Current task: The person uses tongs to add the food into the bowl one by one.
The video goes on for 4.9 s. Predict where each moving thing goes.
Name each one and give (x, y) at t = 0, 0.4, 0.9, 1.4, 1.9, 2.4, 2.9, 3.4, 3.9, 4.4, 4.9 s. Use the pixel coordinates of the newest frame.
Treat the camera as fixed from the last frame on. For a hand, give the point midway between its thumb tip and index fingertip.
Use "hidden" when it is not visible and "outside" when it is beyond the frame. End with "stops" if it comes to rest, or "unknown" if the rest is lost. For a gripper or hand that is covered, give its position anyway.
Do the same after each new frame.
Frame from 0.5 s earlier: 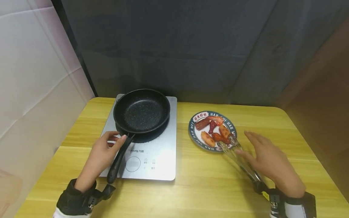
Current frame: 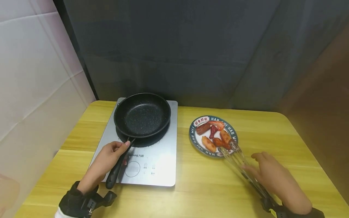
metal tongs: (242, 168) (242, 166) (241, 166) (241, 159) (227, 156) (225, 154) (226, 154) (226, 153) (224, 150) (209, 143) (182, 131)
orange chicken wing: (209, 144) (209, 144) (209, 144) (209, 144) (209, 144) (209, 144) (209, 143) (206, 140) (203, 135) (188, 127) (160, 121)
left hand: (132, 147) (138, 152) (136, 152) (134, 156) (137, 158) stops
right hand: (251, 162) (251, 174) (252, 180) (250, 166) (238, 161) (236, 159) (237, 162) (238, 162) (236, 160) (221, 148) (198, 142)

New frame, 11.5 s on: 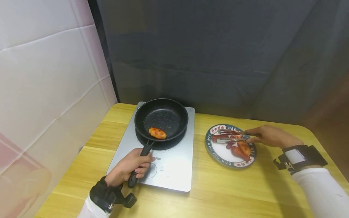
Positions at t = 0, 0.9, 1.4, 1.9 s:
metal tongs: (238, 137) (234, 129) (222, 119) (201, 114)
reddish-brown rectangular rib: (219, 138) (215, 128) (202, 116) (180, 113)
right hand: (249, 138) (248, 133) (236, 123) (214, 118)

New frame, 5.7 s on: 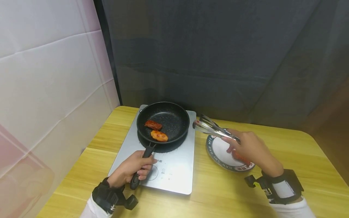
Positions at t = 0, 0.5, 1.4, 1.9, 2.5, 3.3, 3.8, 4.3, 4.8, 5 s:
metal tongs: (216, 130) (239, 138) (255, 155) (258, 160) (258, 161) (258, 162) (258, 160) (255, 158) (240, 137) (231, 132)
red-orange chicken drumstick: (239, 157) (239, 157) (239, 157) (239, 157) (239, 157) (241, 156) (242, 153) (238, 151) (221, 130) (213, 126)
right hand: (227, 137) (249, 145) (269, 161) (272, 167) (275, 168) (273, 168) (276, 167) (270, 165) (257, 143) (250, 138)

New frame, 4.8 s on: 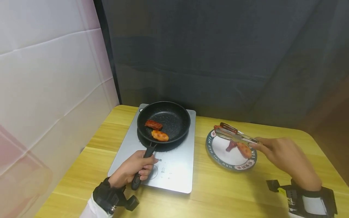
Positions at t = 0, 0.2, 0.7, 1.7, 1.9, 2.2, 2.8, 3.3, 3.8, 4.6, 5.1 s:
metal tongs: (240, 137) (231, 132) (212, 125) (186, 128) (185, 128) (185, 128) (185, 126) (196, 121) (219, 131) (250, 144) (261, 151)
red-orange chicken drumstick: (222, 130) (213, 126) (193, 122) (172, 127) (172, 129) stops
right hand: (257, 143) (250, 138) (226, 133) (198, 132) (196, 132) (196, 132) (196, 129) (208, 127) (230, 140) (263, 151) (278, 158)

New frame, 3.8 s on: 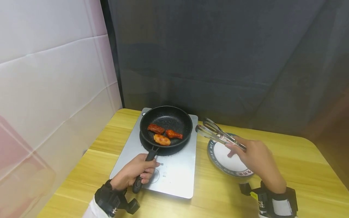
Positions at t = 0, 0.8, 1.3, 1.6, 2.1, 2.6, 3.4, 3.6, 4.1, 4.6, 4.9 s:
metal tongs: (221, 136) (251, 150) (262, 157) (267, 158) (266, 159) (263, 162) (262, 158) (258, 156) (234, 143) (201, 128) (193, 124)
orange chicken wing: (246, 157) (246, 157) (246, 157) (246, 157) (246, 157) (246, 157) (244, 149) (239, 145) (212, 133) (183, 122) (175, 119)
right hand: (232, 145) (264, 157) (279, 164) (285, 167) (283, 168) (277, 170) (276, 166) (274, 165) (247, 150) (214, 134) (202, 128)

